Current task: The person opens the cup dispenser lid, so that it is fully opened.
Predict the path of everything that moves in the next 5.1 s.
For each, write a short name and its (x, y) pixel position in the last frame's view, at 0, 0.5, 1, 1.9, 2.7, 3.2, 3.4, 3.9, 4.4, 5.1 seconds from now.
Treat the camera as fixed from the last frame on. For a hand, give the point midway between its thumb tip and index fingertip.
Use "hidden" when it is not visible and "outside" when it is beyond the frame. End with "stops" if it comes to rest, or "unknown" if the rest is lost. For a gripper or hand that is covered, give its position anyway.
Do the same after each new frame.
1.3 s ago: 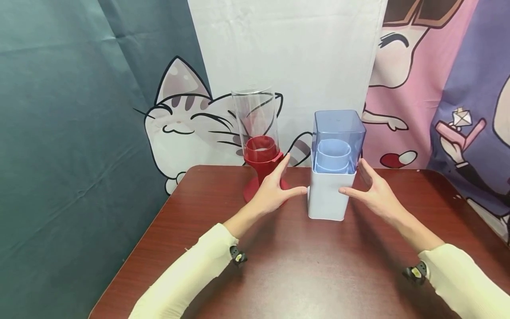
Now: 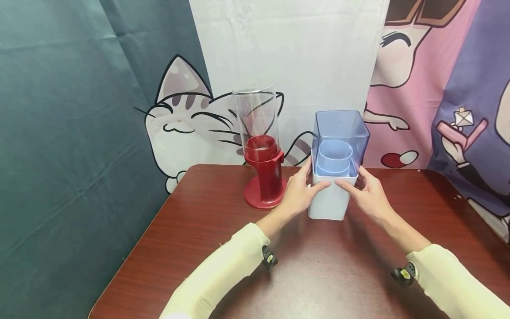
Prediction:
white cup dispenser base: (331, 191) (328, 199) (323, 209) (312, 223) (311, 225) (312, 224) (312, 225) (311, 226) (303, 227) (297, 232)
translucent blue square lid: (339, 143) (336, 149) (330, 158) (319, 172) (317, 174) (318, 173) (318, 174) (317, 173) (309, 178) (302, 183)
left hand: (321, 167) (318, 174) (311, 184) (300, 200) (275, 184) (287, 182) (286, 182) (284, 180) (280, 185) (288, 200)
right hand: (341, 172) (337, 180) (333, 189) (324, 204) (332, 212) (328, 221) (327, 221) (326, 219) (321, 213) (314, 212)

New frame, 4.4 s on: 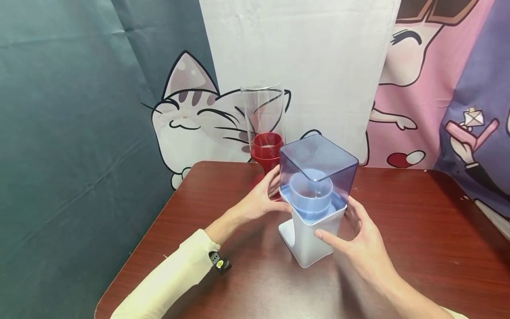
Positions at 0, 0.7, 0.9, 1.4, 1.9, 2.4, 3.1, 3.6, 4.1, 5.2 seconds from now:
white cup dispenser base: (311, 225) (304, 230) stops
translucent blue square lid: (317, 176) (311, 181) stops
left hand: (288, 183) (296, 198) (300, 203) (301, 205) (299, 205) (295, 204) (292, 207) stops
right hand: (329, 212) (322, 210) (320, 207) (318, 207) (316, 206) (323, 190) (325, 166) stops

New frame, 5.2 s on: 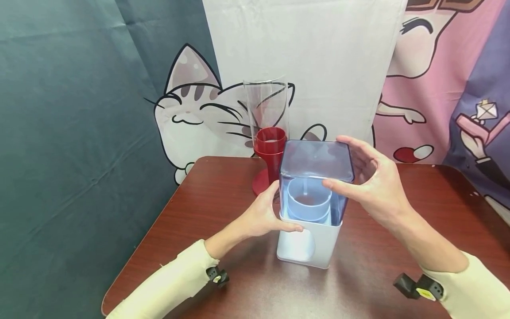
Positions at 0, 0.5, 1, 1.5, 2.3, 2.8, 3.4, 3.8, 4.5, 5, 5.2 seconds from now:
white cup dispenser base: (308, 229) (308, 229) (308, 229) (309, 229) (299, 225) (271, 212) (241, 189) (231, 182) (226, 175) (226, 172) (226, 170)
translucent blue square lid: (316, 181) (317, 180) (318, 178) (327, 170) (356, 143) (351, 150) (335, 160) (330, 165) (323, 177) (322, 174) (322, 172)
left hand: (297, 205) (298, 205) (299, 205) (300, 205) (290, 202) (261, 190) (227, 170) (216, 163) (212, 159) (210, 155) (212, 153)
right hand: (330, 162) (331, 160) (333, 157) (348, 148) (382, 119) (371, 129) (349, 141) (342, 148) (333, 161) stops

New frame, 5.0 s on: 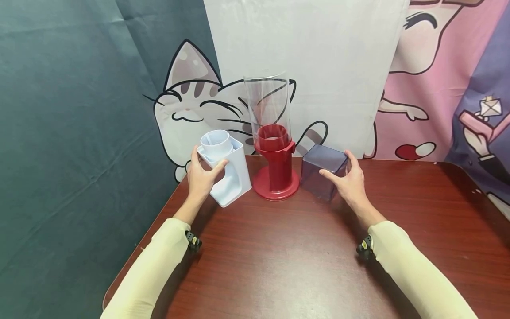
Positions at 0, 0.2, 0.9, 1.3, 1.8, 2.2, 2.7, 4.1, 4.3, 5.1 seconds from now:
red cup dispenser base: (276, 163) (276, 163) (276, 163) (276, 163) (276, 163) (276, 163) (276, 163) (273, 167) (273, 169) (275, 189)
clear cylindrical lid: (269, 109) (269, 109) (269, 109) (269, 109) (269, 109) (269, 109) (269, 109) (268, 110) (268, 111) (266, 121)
left hand: (211, 153) (212, 151) (211, 150) (198, 143) (206, 125) (233, 123) (244, 122) (255, 131) stops
right hand: (335, 161) (337, 159) (338, 155) (322, 149) (302, 144) (295, 145) (285, 148) (286, 147) (286, 148) (290, 162)

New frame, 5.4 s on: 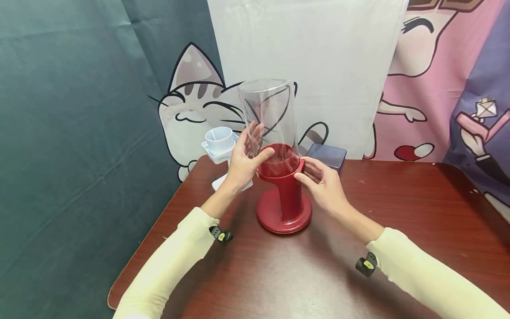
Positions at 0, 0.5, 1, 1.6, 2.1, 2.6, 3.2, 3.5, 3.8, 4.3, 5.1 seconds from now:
red cup dispenser base: (282, 191) (298, 202) (302, 210) (303, 213) stops
clear cylindrical lid: (270, 125) (285, 135) (294, 142) (302, 145) stops
left hand: (262, 134) (278, 143) (288, 151) (295, 159) (295, 159) (287, 169) (294, 186) (293, 189) stops
right hand: (296, 167) (314, 179) (323, 189) (326, 194) (327, 195) (328, 184) (319, 162) (316, 152) (316, 141) (317, 119) (309, 109)

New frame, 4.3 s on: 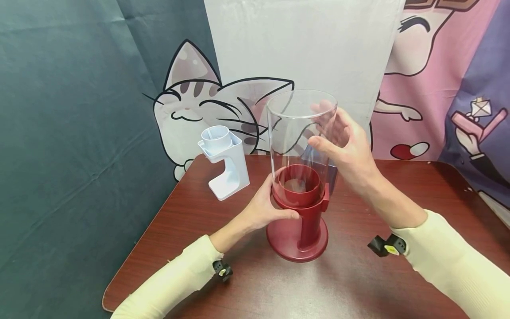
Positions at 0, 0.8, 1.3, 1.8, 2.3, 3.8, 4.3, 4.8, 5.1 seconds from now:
clear cylindrical lid: (301, 145) (301, 145) (301, 146) (303, 145) (304, 144) (305, 145) (306, 145) (312, 141) (315, 139)
right hand: (314, 118) (307, 108) (308, 108) (311, 108) (313, 108) (314, 106) (317, 105) (325, 96) (330, 91)

